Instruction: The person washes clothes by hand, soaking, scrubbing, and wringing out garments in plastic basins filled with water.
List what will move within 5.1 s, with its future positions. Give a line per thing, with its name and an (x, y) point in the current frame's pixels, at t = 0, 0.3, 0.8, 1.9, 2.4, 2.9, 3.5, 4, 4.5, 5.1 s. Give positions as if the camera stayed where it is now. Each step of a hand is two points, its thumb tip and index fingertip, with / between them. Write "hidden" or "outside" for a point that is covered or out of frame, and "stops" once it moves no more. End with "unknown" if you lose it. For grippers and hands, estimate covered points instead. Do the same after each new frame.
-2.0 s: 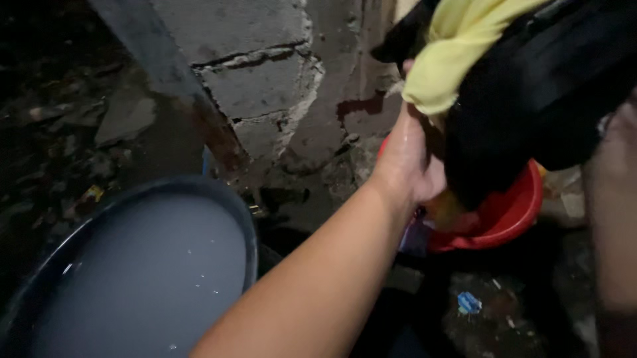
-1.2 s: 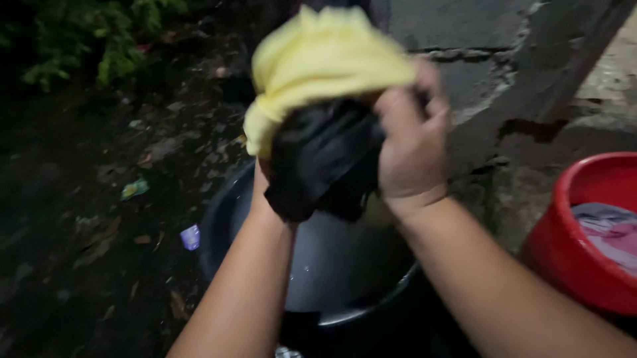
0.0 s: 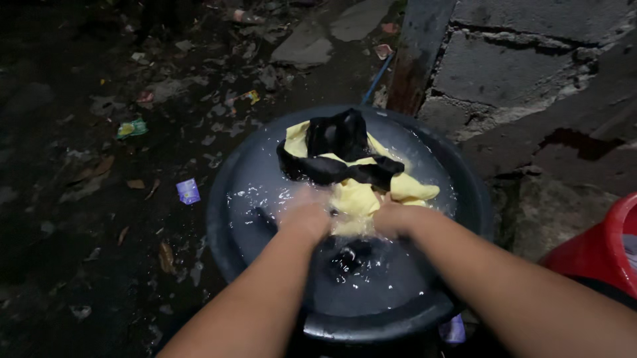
yellow and black garment: (348, 179) (342, 182) (340, 188) (339, 220) (396, 195) (367, 184) (335, 194) (325, 207) (350, 198) (334, 203)
left hand: (346, 222)/(330, 195) (324, 209)/(321, 206) (293, 140)/(286, 130) (346, 199)/(340, 183) (366, 155)/(345, 112) (324, 138)/(326, 108) (351, 218)/(336, 154) (320, 214)/(315, 173) (343, 186)/(332, 148) (340, 233)/(313, 166)
right hand: (395, 236)/(390, 230) (375, 228)/(372, 201) (362, 162)/(378, 142) (378, 229)/(365, 181) (454, 63)/(449, 49) (429, 93)/(422, 76) (349, 245)/(346, 198) (342, 201)/(337, 194) (358, 184)/(370, 176) (344, 228)/(337, 178)

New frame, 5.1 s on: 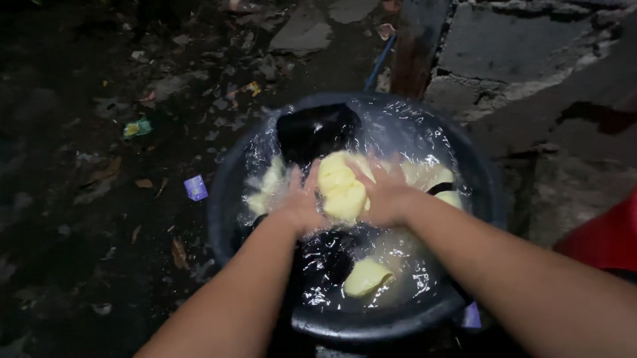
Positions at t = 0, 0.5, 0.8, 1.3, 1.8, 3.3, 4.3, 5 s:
yellow and black garment: (338, 199) (346, 205) (352, 200) (356, 212) (375, 211) (352, 181) stops
left hand: (346, 229)/(316, 161) (330, 197)/(311, 174) (275, 135)/(270, 154) (338, 193)/(314, 151) (342, 216)/(321, 175) outside outside outside
right hand: (350, 223)/(342, 172) (359, 185)/(352, 162) (362, 149)/(366, 111) (325, 221)/(332, 166) (341, 222)/(339, 183) (592, 255)/outside outside outside

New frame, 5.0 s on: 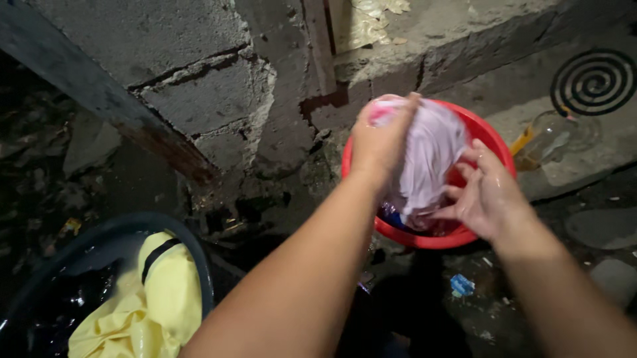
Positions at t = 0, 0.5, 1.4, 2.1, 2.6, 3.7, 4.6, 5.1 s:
pink garment: (423, 159) (449, 145) (420, 201) (428, 144) (121, 163) outside (136, 316) (136, 316)
light blue garment: (416, 190) (416, 190) (416, 190) (416, 190) (416, 190) (416, 190) (419, 174) (412, 182)
left hand: (407, 99)/(396, 107) (404, 108)/(424, 125) (444, 157)/(423, 174) (414, 90)/(421, 112) outside/(12, 127) (167, 334)/(162, 320) (397, 181)/(379, 143) (417, 191)/(396, 169)
right hand: (471, 141)/(429, 141) (498, 106)/(457, 101) (413, 224)/(408, 217) (409, 192)/(462, 123) (214, 219)/(229, 141) outside/(161, 334) (400, 207)/(410, 170) (396, 209)/(394, 201)

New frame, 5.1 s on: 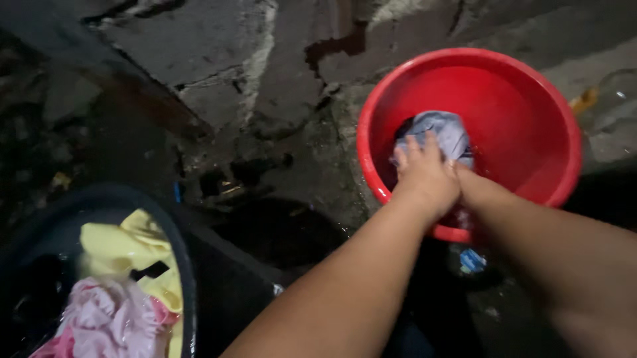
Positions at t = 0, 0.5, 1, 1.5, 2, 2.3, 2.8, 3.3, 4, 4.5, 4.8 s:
light blue garment: (438, 144) (434, 145) (437, 141) (447, 192) (412, 142) (426, 152) (452, 165) (437, 177) (446, 161) (459, 149) (422, 140)
left hand: (451, 161)/(425, 131) (404, 116)/(408, 131) (423, 110)/(443, 117) (432, 132)/(440, 122) (404, 112)/(438, 117) (421, 118)/(441, 125) (425, 141)/(396, 129) (407, 127)/(391, 134) (428, 122)/(441, 130) (450, 109)/(444, 114) (433, 128)/(445, 125)
right hand: (417, 176)/(414, 166) (436, 130)/(424, 103) (437, 93)/(441, 93) (418, 172)/(410, 165) (405, 143)/(407, 133) (429, 106)/(434, 120) (427, 168)/(447, 144) (416, 167)/(409, 164) (447, 118)/(448, 119) (478, 91)/(457, 111) (420, 122)/(421, 117)

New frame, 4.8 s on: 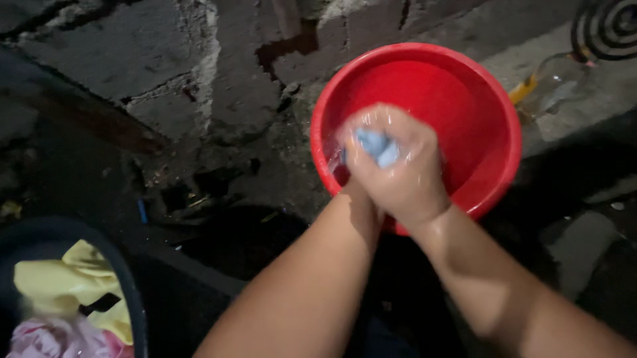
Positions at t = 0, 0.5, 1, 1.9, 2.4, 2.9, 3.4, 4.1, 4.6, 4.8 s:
light blue garment: (376, 147) (407, 165) (410, 176) (414, 200) (426, 162) (414, 192) (423, 205) (406, 165) (400, 172) (416, 165)
left hand: (386, 135)/(397, 132) (370, 132)/(379, 135) (341, 135)/(345, 138) (391, 140)/(384, 131) (371, 134)/(416, 150) (399, 151)/(424, 161) (394, 139)/(373, 141) (396, 137)/(411, 140) (375, 142)/(367, 141) (381, 152)/(359, 137)
right hand: (357, 137)/(358, 133) (412, 118)/(421, 108) (416, 183)/(415, 143) (385, 174)/(380, 176) (446, 96)/(446, 99) (409, 116)/(412, 122) (399, 198)/(402, 195) (397, 119)/(396, 129) (397, 140)/(405, 136) (390, 171)/(395, 166)

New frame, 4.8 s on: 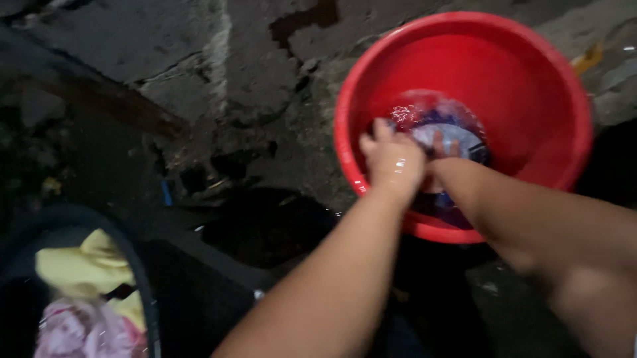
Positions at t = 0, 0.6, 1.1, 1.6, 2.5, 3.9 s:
light blue garment: (443, 147) (463, 84) (453, 120) (469, 91) (448, 130) (390, 139)
left hand: (404, 133)/(379, 117) (451, 163)/(389, 98) (476, 138)/(437, 95) (394, 45)/(403, 65) (391, 80)/(417, 84) (374, 62)/(386, 78)
right hand: (413, 153)/(419, 147) (511, 37)/(486, 51) (470, 176)/(476, 114) (508, 86)/(485, 59) (504, 101)/(474, 89) (395, 194)/(382, 173)

